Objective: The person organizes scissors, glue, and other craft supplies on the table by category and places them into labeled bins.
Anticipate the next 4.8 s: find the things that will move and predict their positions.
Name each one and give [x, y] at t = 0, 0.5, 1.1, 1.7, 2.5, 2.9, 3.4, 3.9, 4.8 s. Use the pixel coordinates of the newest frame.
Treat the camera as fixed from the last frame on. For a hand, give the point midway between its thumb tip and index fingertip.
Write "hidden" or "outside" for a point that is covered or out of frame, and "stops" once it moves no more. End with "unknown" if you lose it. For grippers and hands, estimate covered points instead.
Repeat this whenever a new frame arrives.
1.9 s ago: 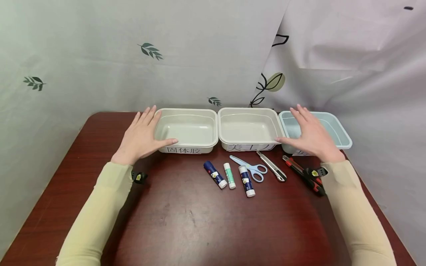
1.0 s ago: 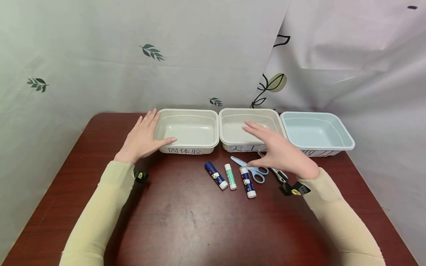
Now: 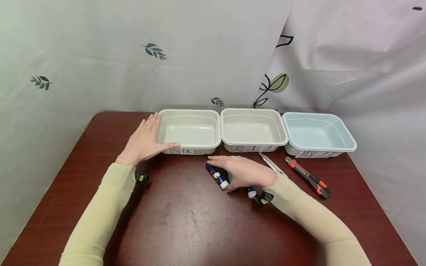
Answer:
dark blue glue stick with blue cap: [217, 176] [217, 176] [216, 176] [216, 170] [213, 145] [214, 136] [214, 128] [213, 127] [165, 136]
right hand: [214, 178] [213, 177] [212, 176] [212, 171] [209, 146] [210, 137] [211, 126] stops

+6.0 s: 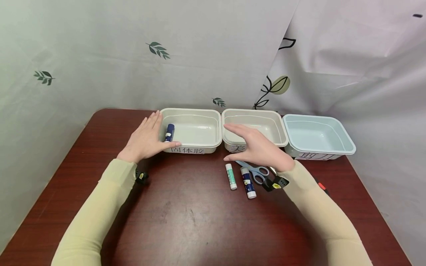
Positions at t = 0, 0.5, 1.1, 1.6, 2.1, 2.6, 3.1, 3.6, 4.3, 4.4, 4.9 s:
green and white glue stick: [231, 177] [231, 177] [231, 177] [231, 177] [231, 176] [231, 177] [231, 177] [231, 174] [230, 168] [230, 167] [228, 161]
right hand: [221, 142] [226, 152] [228, 167] [227, 176] [227, 178] [226, 178] [226, 178] [226, 175] [225, 169] [225, 167] [224, 161]

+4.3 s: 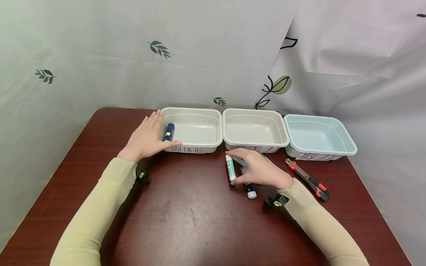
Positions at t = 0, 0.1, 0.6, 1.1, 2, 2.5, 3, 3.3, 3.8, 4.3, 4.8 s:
green and white glue stick: [230, 168] [230, 167] [228, 161] [226, 152] [223, 127] [220, 118] [218, 117] [218, 117] [207, 136] hidden hidden
right hand: [226, 168] [226, 167] [224, 161] [220, 152] [218, 128] [215, 118] [212, 115] [212, 117] [211, 118] [211, 118] [214, 120]

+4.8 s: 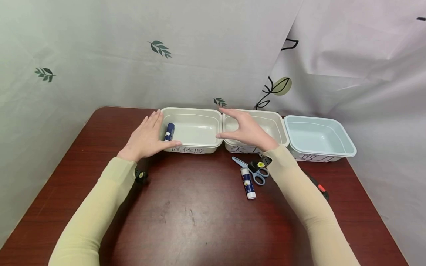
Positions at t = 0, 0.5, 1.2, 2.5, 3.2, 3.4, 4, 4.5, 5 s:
dark blue glue stick with white ends: [248, 183] [248, 183] [248, 183] [248, 183] [248, 183] [248, 184] [249, 179] [247, 172] [244, 164]
right hand: [215, 121] [222, 129] [234, 139] [245, 181] [246, 183] [246, 183] [247, 179] [245, 173] [241, 165]

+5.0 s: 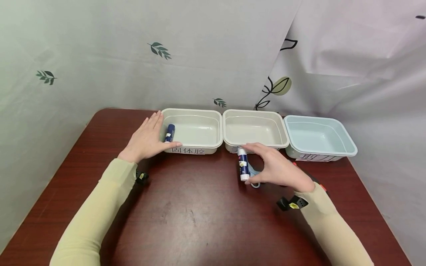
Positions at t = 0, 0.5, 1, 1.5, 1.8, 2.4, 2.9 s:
dark blue glue stick with white ends: [244, 164] [239, 158] [233, 149] [229, 134] [227, 126] [222, 113] [219, 108]
right hand: [241, 165] [237, 159] [231, 149] [227, 133] [225, 126] [220, 112] [216, 107]

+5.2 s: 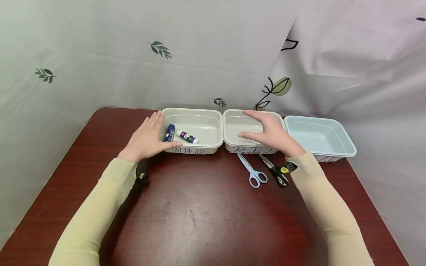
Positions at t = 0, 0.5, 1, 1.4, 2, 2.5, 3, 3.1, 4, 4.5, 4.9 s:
right hand: [239, 122] [246, 129] [255, 133] [262, 137] [272, 147] [277, 155] [277, 164] [276, 167] [275, 174] stops

